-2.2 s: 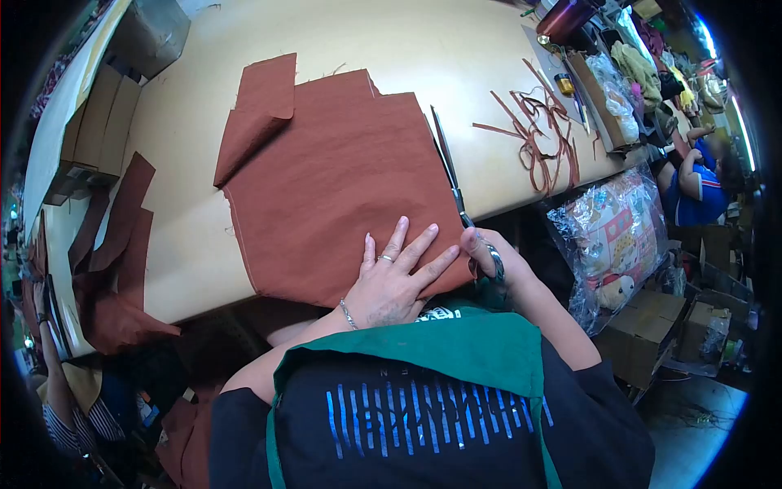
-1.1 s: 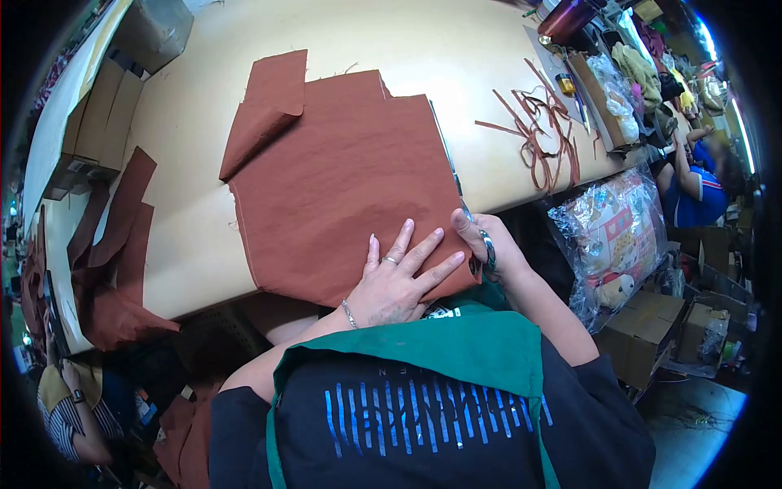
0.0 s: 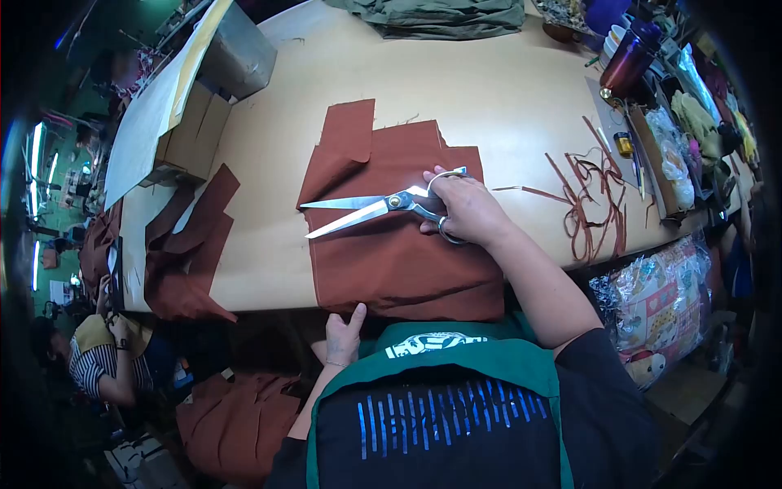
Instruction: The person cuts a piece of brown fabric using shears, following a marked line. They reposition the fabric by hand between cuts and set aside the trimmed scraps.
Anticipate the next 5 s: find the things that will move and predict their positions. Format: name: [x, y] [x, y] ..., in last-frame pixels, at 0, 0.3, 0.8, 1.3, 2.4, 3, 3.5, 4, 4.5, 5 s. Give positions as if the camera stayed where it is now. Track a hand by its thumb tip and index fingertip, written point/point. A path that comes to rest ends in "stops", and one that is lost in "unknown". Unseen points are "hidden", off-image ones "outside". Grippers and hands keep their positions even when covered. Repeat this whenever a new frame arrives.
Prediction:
large metal shears: [397, 202] [441, 181] [487, 199] [486, 178] [550, 184] [577, 148] [502, 170] [554, 105] [554, 284] [535, 288]
large brown fabric piece: [397, 232] [396, 226] [413, 230] [429, 206] [399, 194] [405, 199] [405, 200] [290, 218] [295, 219] [313, 237]
left hand: [359, 309]/[352, 319] [318, 257]/[307, 251] [402, 145]/[410, 127] [336, 59]/[314, 76] [426, 215]/[393, 178] [286, 201]/[273, 169] [332, 206]/[336, 201] [245, 217]/[237, 206] [474, 230]/[463, 174] [469, 253]/[480, 226]
right hand: [425, 227]/[433, 177] [462, 213]/[480, 168] [495, 249]/[518, 233] [508, 209]/[517, 190] [548, 221]/[564, 219] [575, 177]/[590, 174] [518, 197]/[534, 168] [547, 140]/[566, 143] [559, 330]/[550, 330] [536, 341]/[541, 343]

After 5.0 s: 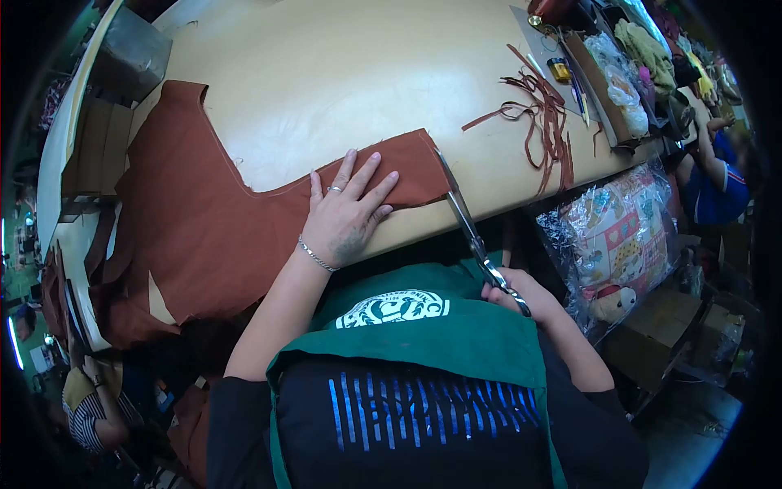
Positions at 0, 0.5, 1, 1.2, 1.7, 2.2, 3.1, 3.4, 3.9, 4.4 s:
large metal shears: [472, 236] [470, 234] [473, 241] [466, 223] [463, 225] [460, 215] [529, 208] [469, 248] [497, 193] [463, 265]
large brown fabric piece: [208, 232] [208, 231] [209, 230] [209, 230] hidden hidden [233, 204] [250, 87] [229, 96] [218, 118]
right hand: [482, 296]/[490, 295] [475, 289]/[486, 293] [472, 292]/[490, 299] [475, 272]/[477, 281] [459, 270]/[479, 285] [462, 260]/[478, 275] [516, 253]/[516, 260] [481, 300]/[486, 302] [498, 234]/[497, 246] [477, 314]/[488, 309]

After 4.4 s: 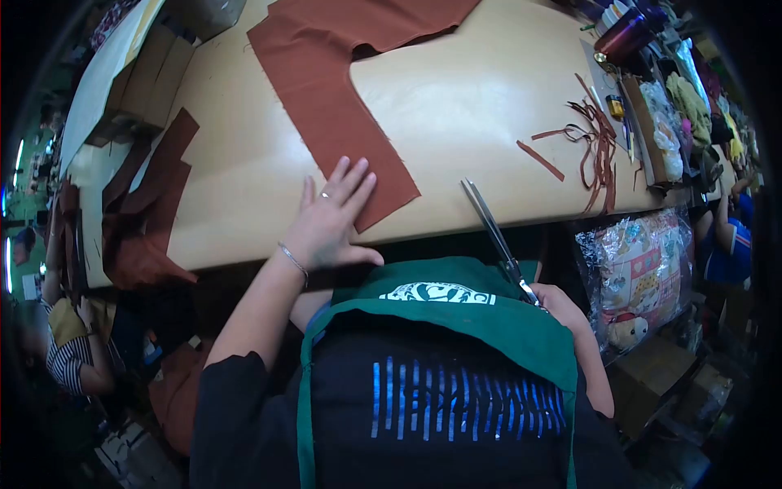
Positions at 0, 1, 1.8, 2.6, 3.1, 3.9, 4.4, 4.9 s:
large metal shears: [510, 264] [484, 258] [485, 262] [479, 250] [480, 251] [469, 237] [473, 244] [459, 226]
large brown fabric piece: [318, 61] [331, 91] hidden hidden hidden [327, 106] [325, 109] [325, 118]
left hand: [376, 252]/[369, 176] [402, 238]/[419, 210] unknown
right hand: [516, 312]/[524, 310] [496, 306]/[506, 307] [492, 310]/[509, 313] [499, 297]/[506, 298] [497, 299]/[507, 300] [485, 283]/[498, 286] [480, 288]/[502, 292] [473, 273]/[490, 276]

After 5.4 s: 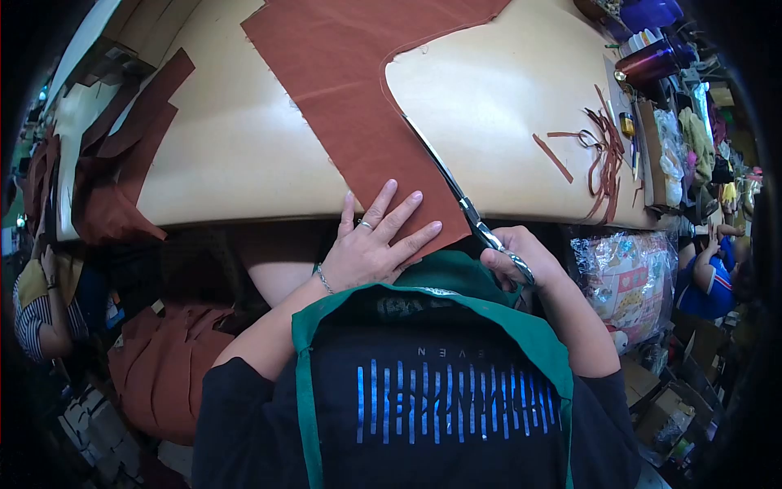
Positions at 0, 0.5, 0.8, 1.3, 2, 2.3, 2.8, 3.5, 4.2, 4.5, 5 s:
large metal shears: [467, 207] [451, 184] [455, 191] [455, 190] [451, 167] [467, 162] [479, 164] [494, 199] [534, 239] [535, 235] [483, 206]
large brown fabric piece: [342, 71] [339, 73] [338, 75] [346, 81] [376, 90] [417, 91] [463, 76] [475, 86] [548, 128] [464, 107] [337, 99]
left hand: [418, 261]/[436, 230] [422, 275]/[442, 244] [414, 280]/[440, 248] [410, 311]/[444, 274] [429, 327]/[476, 301] [435, 331]/[489, 294] [447, 329]/[505, 287] [435, 340]/[503, 299] [387, 73]/[405, 43] [377, 86]/[369, 44] [318, 204]/[292, 151]
right hand: [477, 258]/[492, 265] [471, 229]/[479, 248] [467, 237]/[480, 254] [467, 235]/[481, 251] [469, 245]/[473, 255] [481, 260]/[483, 273] [487, 245]/[485, 263] [491, 238]/[486, 262] [523, 273]/[512, 295] [526, 271]/[517, 294] [476, 256]/[505, 270]

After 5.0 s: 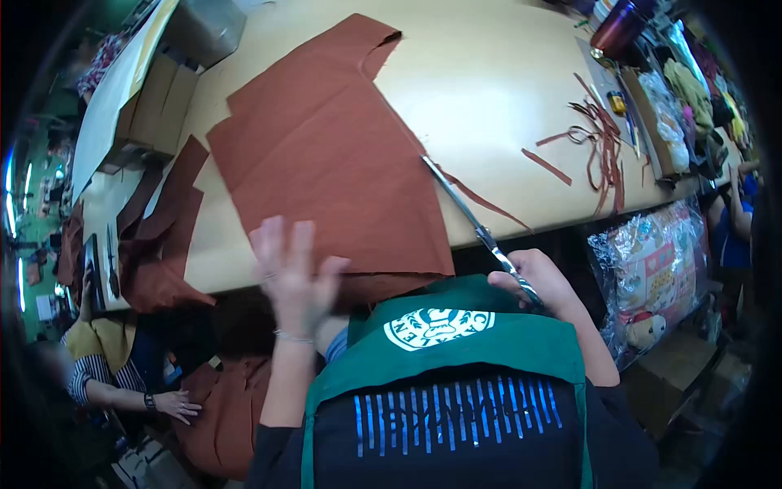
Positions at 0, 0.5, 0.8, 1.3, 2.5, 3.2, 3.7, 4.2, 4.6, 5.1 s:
large metal shears: [483, 233] [496, 250] [487, 236] [487, 237] [495, 243] [495, 229] [491, 218] [491, 219] [486, 203] [485, 234]
large brown fabric piece: [332, 171] [349, 171] [357, 180] [357, 181] [373, 192] [380, 195] [381, 199] [377, 200] [366, 170] [357, 194]
left hand: [338, 262]/[306, 224] [430, 260]/[455, 223] [438, 276]/[467, 236] [439, 283]/[470, 243] [454, 320]/[488, 270] [461, 328]/[490, 290] [462, 334]/[491, 297] [460, 337]/[488, 300] [394, 207]/[411, 163] [397, 258]/[423, 220]
right hand: [483, 281]/[516, 287] [507, 295]/[519, 305] [502, 278]/[505, 292] [501, 279]/[507, 293] [496, 285]/[503, 297] [492, 263]/[494, 283] [498, 249]/[496, 276] [488, 252]/[499, 280] [485, 239]/[508, 263] [491, 278]/[516, 286]

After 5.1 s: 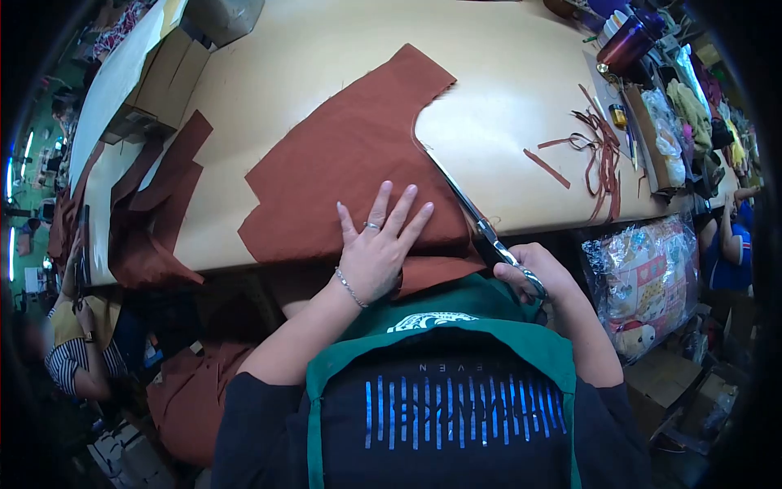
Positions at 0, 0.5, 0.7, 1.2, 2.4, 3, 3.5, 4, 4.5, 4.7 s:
large metal shears: [484, 227] [480, 225] [475, 217] [479, 223] [485, 229] [466, 200] [474, 196] [475, 192] stops
large brown fabric piece: [360, 177] [363, 178] [360, 182] [359, 185] [377, 194] [394, 195] [410, 204] [426, 206] [430, 209] [438, 210]
left hand: [395, 245]/[424, 208] [408, 244]/[429, 218] [408, 245]/[429, 221] [401, 254]/[431, 227] [398, 262]/[435, 232] [434, 266]/[454, 227] [455, 272]/[469, 230] [468, 276]/[484, 227] [471, 288]/[489, 238] [475, 285]/[493, 234]
right hand: [488, 271]/[512, 282] [500, 265]/[510, 276] [493, 258]/[505, 270] [488, 265]/[510, 275] [507, 268]/[513, 279] [501, 291]/[509, 298] [505, 299]/[509, 308] [514, 302]/[520, 313] [521, 288]/[513, 295] [519, 293]/[512, 299]

